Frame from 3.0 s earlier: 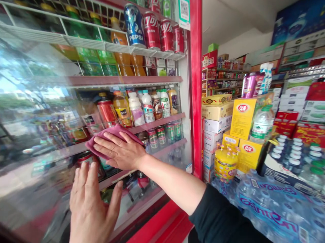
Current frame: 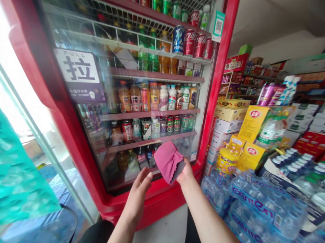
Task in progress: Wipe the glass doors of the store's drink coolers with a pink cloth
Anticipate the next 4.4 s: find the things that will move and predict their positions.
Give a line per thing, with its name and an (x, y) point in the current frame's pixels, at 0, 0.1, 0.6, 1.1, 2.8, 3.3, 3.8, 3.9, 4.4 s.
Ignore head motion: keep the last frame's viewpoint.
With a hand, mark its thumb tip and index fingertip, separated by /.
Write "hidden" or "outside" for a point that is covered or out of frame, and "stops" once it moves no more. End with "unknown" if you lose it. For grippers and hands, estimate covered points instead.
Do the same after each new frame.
pink cloth: (168, 161) (166, 174) (162, 214) (153, 218) hidden hidden (94, 113) (92, 111) (138, 97)
left hand: (150, 173)/(148, 167) (153, 180)/(155, 175) (157, 214)/(155, 213) (155, 207)/(155, 212) (149, 207)/(149, 196) (126, 193)/(123, 178) (101, 186)/(100, 173) (98, 181)/(98, 169) (105, 174)/(105, 161)
right hand: (174, 155)/(169, 156) (172, 163)/(166, 164) (171, 199)/(164, 201) (155, 217)/(153, 211) unknown

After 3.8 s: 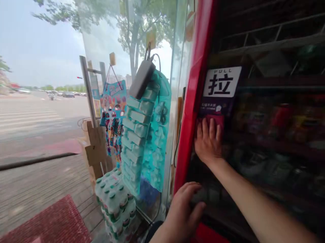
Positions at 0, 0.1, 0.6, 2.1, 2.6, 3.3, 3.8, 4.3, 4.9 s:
pink cloth: (212, 123) (211, 121) (292, 115) (234, 62) (265, 58) outside (270, 85) outside (267, 93)
left hand: (207, 209)/(206, 189) (204, 199)/(203, 183) (213, 198)/(212, 179) unknown
right hand: (194, 136)/(197, 123) (198, 137)/(199, 122) (258, 125)/(286, 106) (215, 87)/(222, 61) (234, 87)/(247, 59) (306, 97)/outside (252, 104)/(257, 81) outside (251, 115)/(251, 92)

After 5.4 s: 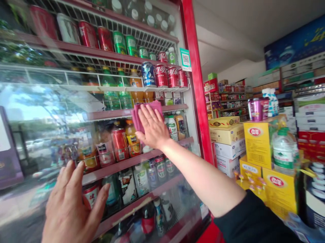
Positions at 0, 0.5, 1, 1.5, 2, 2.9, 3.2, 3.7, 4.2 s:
pink cloth: (147, 113) (118, 126) (151, 115) (193, 117) (161, 134) (183, 137) (168, 143) (91, 155) outside
left hand: (107, 186)/(83, 160) (104, 178)/(74, 151) (124, 177)/(104, 151) (125, 180)/(106, 154) (95, 202)/(68, 177) (90, 220)/(62, 196) (65, 234)/(31, 213) outside outside
right hand: (137, 131)/(139, 110) (111, 147)/(106, 125) (144, 132)/(143, 113) (185, 125)/(189, 110) (149, 148)/(156, 129) (172, 149)/(176, 132) (157, 153)/(166, 136) (69, 186)/(73, 154) outside

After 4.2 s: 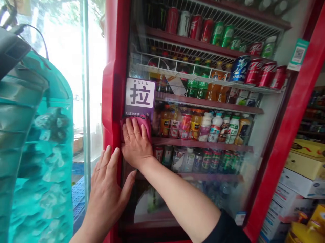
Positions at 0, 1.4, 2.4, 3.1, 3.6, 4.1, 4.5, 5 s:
pink cloth: (137, 126) (198, 141) (218, 143) (264, 152) (211, 148) (156, 146) (199, 148) (172, 146)
left hand: (133, 172)/(120, 149) (169, 169)/(161, 146) (203, 176)/(200, 153) (197, 175)/(195, 155) (164, 177)/(154, 156) (156, 177)/(146, 155) (151, 180)/(141, 159) (140, 181)/(128, 159)
right hand: (122, 143)/(121, 125) (184, 154)/(190, 137) (209, 157)/(210, 140) (246, 155)/(265, 146) (194, 155)/(208, 142) (143, 164)/(144, 146) (185, 159)/(189, 144) (156, 157)/(164, 141)

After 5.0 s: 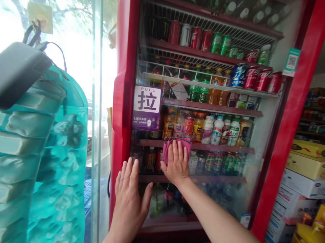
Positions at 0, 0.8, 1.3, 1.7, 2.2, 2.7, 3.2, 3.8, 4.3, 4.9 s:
pink cloth: (177, 148) (180, 151) (199, 132) (147, 115) (179, 115) (150, 120) (188, 124) (188, 132) (207, 131) (265, 150)
left hand: (149, 183)/(137, 161) (152, 187)/(141, 164) (150, 189)/(138, 165) (143, 191)/(130, 167) (146, 190)/(134, 164) (148, 190)/(133, 163) (182, 188)/(172, 163) (192, 188)/(181, 162) (198, 188)/(190, 163) (209, 190)/(201, 167)
right hand: (161, 160)/(169, 144) (170, 164)/(171, 149) (187, 131)/(205, 125) (135, 126)/(139, 109) (167, 127)/(171, 110) (140, 132)/(140, 116) (179, 139)/(179, 123) (182, 145)/(180, 129) (200, 146)/(198, 130) (249, 153)/(263, 143)

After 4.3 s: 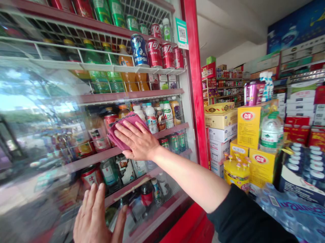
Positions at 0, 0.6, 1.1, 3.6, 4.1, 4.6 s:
pink cloth: (128, 128) (190, 124) (153, 152) (101, 119) (162, 104) (189, 123)
left hand: (124, 206)/(103, 184) (145, 195)/(129, 175) (108, 225)/(78, 208) unknown
right hand: (123, 150)/(113, 132) (181, 131)/(188, 119) (140, 162)/(152, 145) (90, 139)/(82, 119) (152, 117)/(154, 98) (182, 128)/(191, 116)

